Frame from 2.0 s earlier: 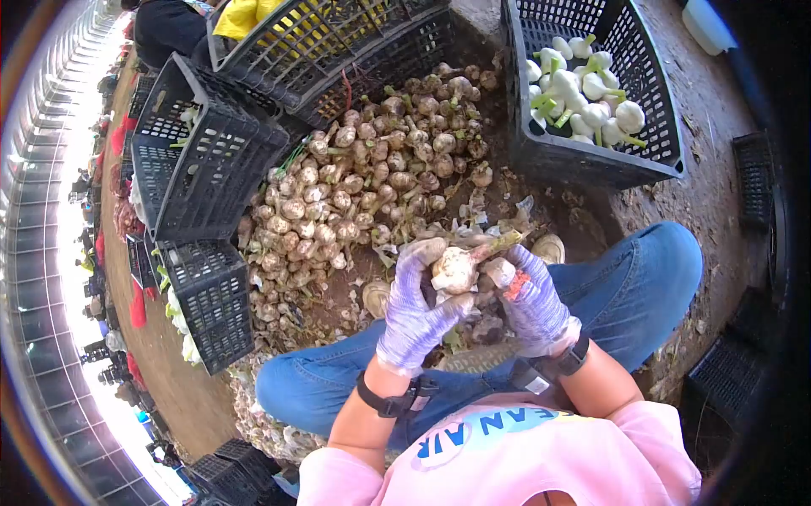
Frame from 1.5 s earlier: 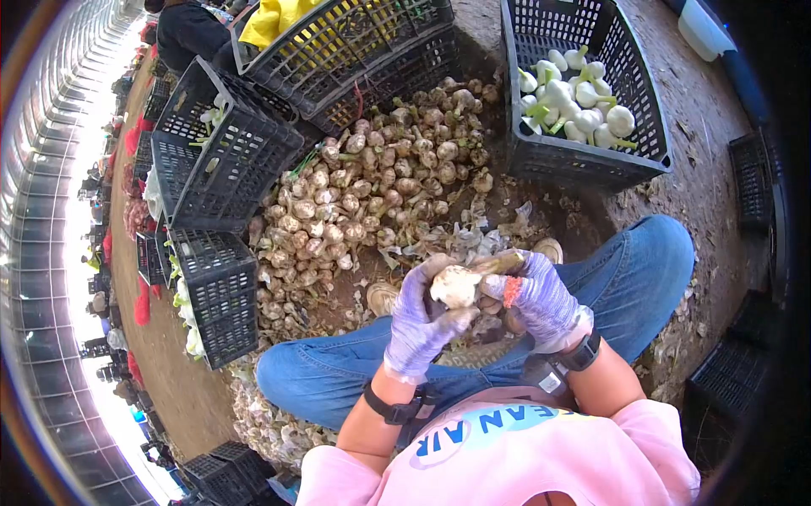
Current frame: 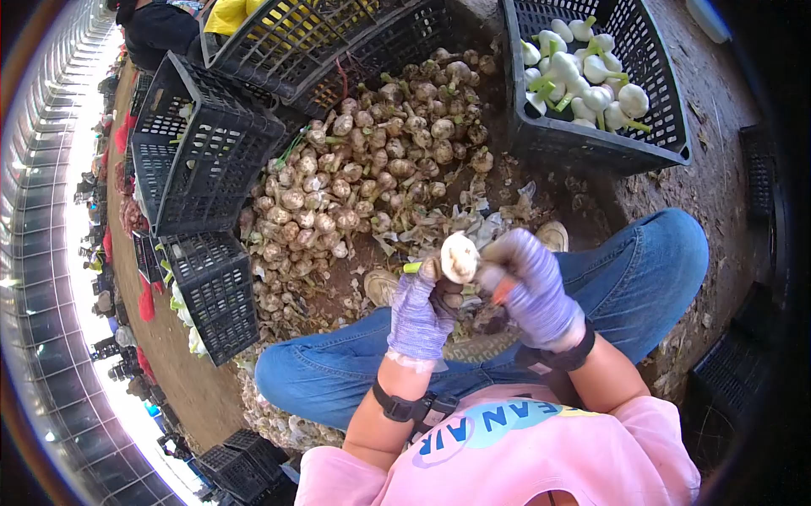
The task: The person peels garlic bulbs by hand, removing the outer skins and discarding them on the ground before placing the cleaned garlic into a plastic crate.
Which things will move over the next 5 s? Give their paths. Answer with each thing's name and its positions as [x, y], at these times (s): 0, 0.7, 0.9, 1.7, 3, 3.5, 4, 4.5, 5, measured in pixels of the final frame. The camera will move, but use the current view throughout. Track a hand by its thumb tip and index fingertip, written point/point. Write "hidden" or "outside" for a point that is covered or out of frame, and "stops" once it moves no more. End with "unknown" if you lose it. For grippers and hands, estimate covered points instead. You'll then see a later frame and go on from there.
garlic bulb with green stem: [459, 258] [466, 262] [466, 266] [398, 242] hidden [464, 333] [455, 336] [443, 325] [461, 322]
small garlic bulb with green stem: hidden hidden hidden hidden [467, 292] [469, 280] [474, 290] [463, 286] [477, 265]
left hand: [421, 262]/[446, 255] [464, 270]/[447, 255] [445, 266]/[447, 251] [394, 212]/[390, 206] [483, 317]/[458, 274] [448, 289]/[454, 260] [470, 298]/[470, 261] [443, 294]/[436, 270] [451, 274]/[457, 250]
right hand: [489, 273]/[493, 252] [496, 260]/[490, 246] [505, 240]/[497, 237] [501, 231]/[510, 228] [489, 286]/[480, 263] [498, 283]/[495, 262] [534, 263]/[491, 262] [566, 234]/[544, 224] [495, 290]/[504, 258]

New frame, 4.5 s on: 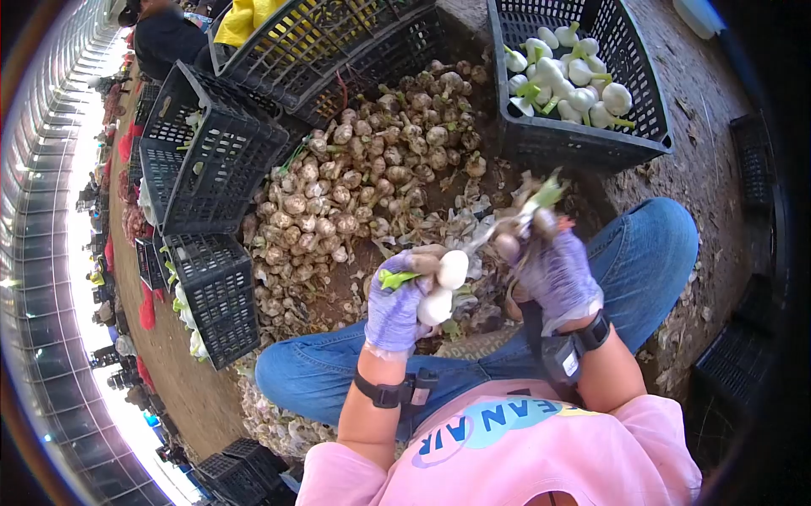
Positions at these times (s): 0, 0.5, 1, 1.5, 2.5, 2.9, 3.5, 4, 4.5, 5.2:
garlic bulb with green stem: [435, 306] [453, 304] [331, 239] hidden hidden hidden hidden hidden hidden hidden
small garlic bulb with green stem: [452, 268] [465, 249] [330, 205] hidden hidden hidden hidden hidden hidden hidden
garlic bulb with green stem: hidden hidden hidden hidden [455, 249] [436, 290] [444, 297] [450, 284] [443, 268] [415, 253]
left hand: [434, 276]/[427, 254] [441, 257]/[447, 238] [295, 204]/[304, 200] [370, 144]/[362, 140] [466, 267]/[442, 216] [450, 315]/[434, 251] [426, 295]/[440, 252] [444, 274]/[438, 250] [442, 279]/[441, 236] [382, 263]/[403, 241]
right hand: [546, 215]/[526, 208] [483, 271]/[489, 240] [502, 228]/[505, 223] [486, 225]/[487, 217] [476, 228]/[468, 223] [465, 274]/[464, 267] [469, 294]/[468, 284] [492, 282]/[464, 264] [527, 252]/[479, 228] [484, 289]/[484, 243]

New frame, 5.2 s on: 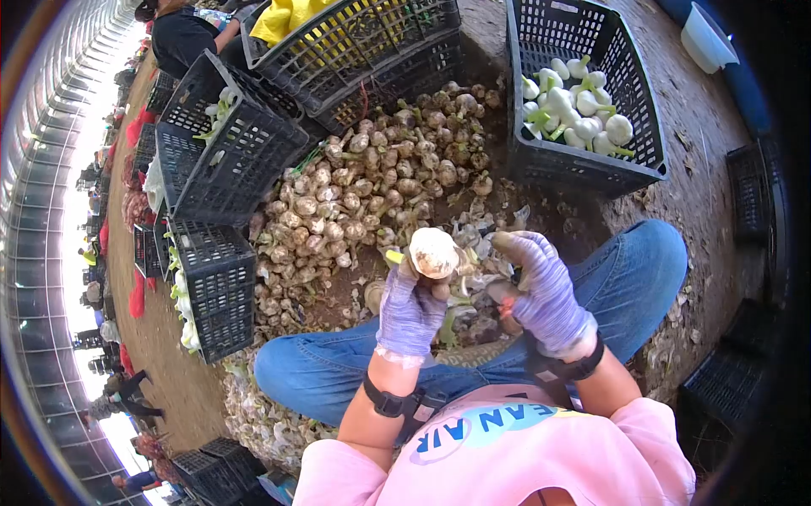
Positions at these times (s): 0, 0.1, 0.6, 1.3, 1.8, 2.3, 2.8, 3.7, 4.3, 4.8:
garlic bulb with green stem: [433, 253] [448, 260] [465, 260] hidden hidden hidden hidden hidden hidden hidden
garlic bulb with long pale stem: [482, 185] [482, 185] [482, 185] [482, 185] [488, 187] [476, 259] [447, 287] [440, 269] [452, 280] [428, 261]
left hand: [403, 259]/[422, 242] [412, 257]/[438, 246] [432, 256]/[446, 244] [481, 175]/[466, 164] [483, 182]/[478, 175] [493, 285]/[465, 227] [417, 254]/[461, 273] [436, 281]/[441, 242] [469, 297]/[450, 249] [403, 261]/[413, 242]
right hand: [496, 288]/[500, 245] [484, 291]/[486, 254] [504, 270]/[508, 220] [520, 224]/[517, 219] [515, 215]/[515, 204] [495, 251]/[487, 235] [481, 295]/[476, 276] [531, 245]/[501, 239] [477, 272]/[471, 268] [531, 243]/[513, 234]

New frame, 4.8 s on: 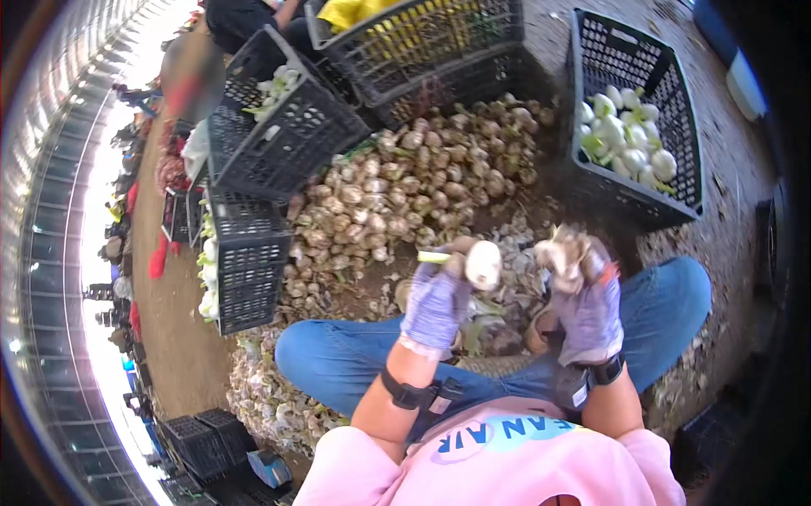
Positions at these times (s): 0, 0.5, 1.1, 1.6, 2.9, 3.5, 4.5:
garlic bulb with long pale stem: [482, 264] [508, 284] [504, 268] [441, 224] [495, 299] [483, 319] [463, 282]
large garlic bulb with green stem: hidden hidden hidden hidden [513, 278] [503, 290] [475, 248]
left hand: [460, 261]/[469, 244] [485, 259]/[492, 249] [478, 245]/[491, 240] [445, 206]/[439, 203] [517, 304]/[508, 261] [478, 266]/[511, 278] [454, 250]/[456, 232]
right hand: [584, 261]/[567, 250] [529, 291]/[526, 264] [526, 281]/[524, 257] [518, 272]/[520, 265] [536, 271]/[530, 257] [539, 298]/[537, 276] [598, 257]/[607, 226]

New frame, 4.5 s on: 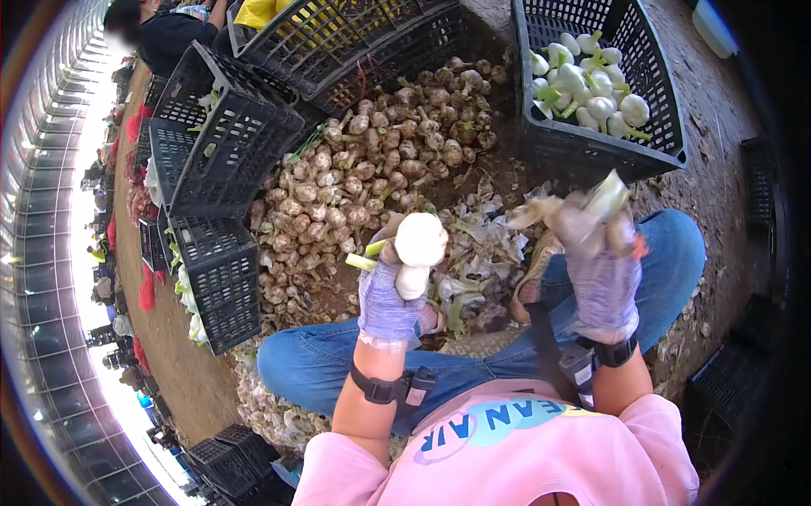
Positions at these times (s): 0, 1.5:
garlic bulb with long pale stem: [412, 280] [444, 287]
large garlic bulb with green stem: [421, 239] [468, 250]
left hand: [394, 248]/[400, 224] [444, 243]/[442, 255]
right hand: [562, 233]/[571, 194] [484, 277]/[492, 248]

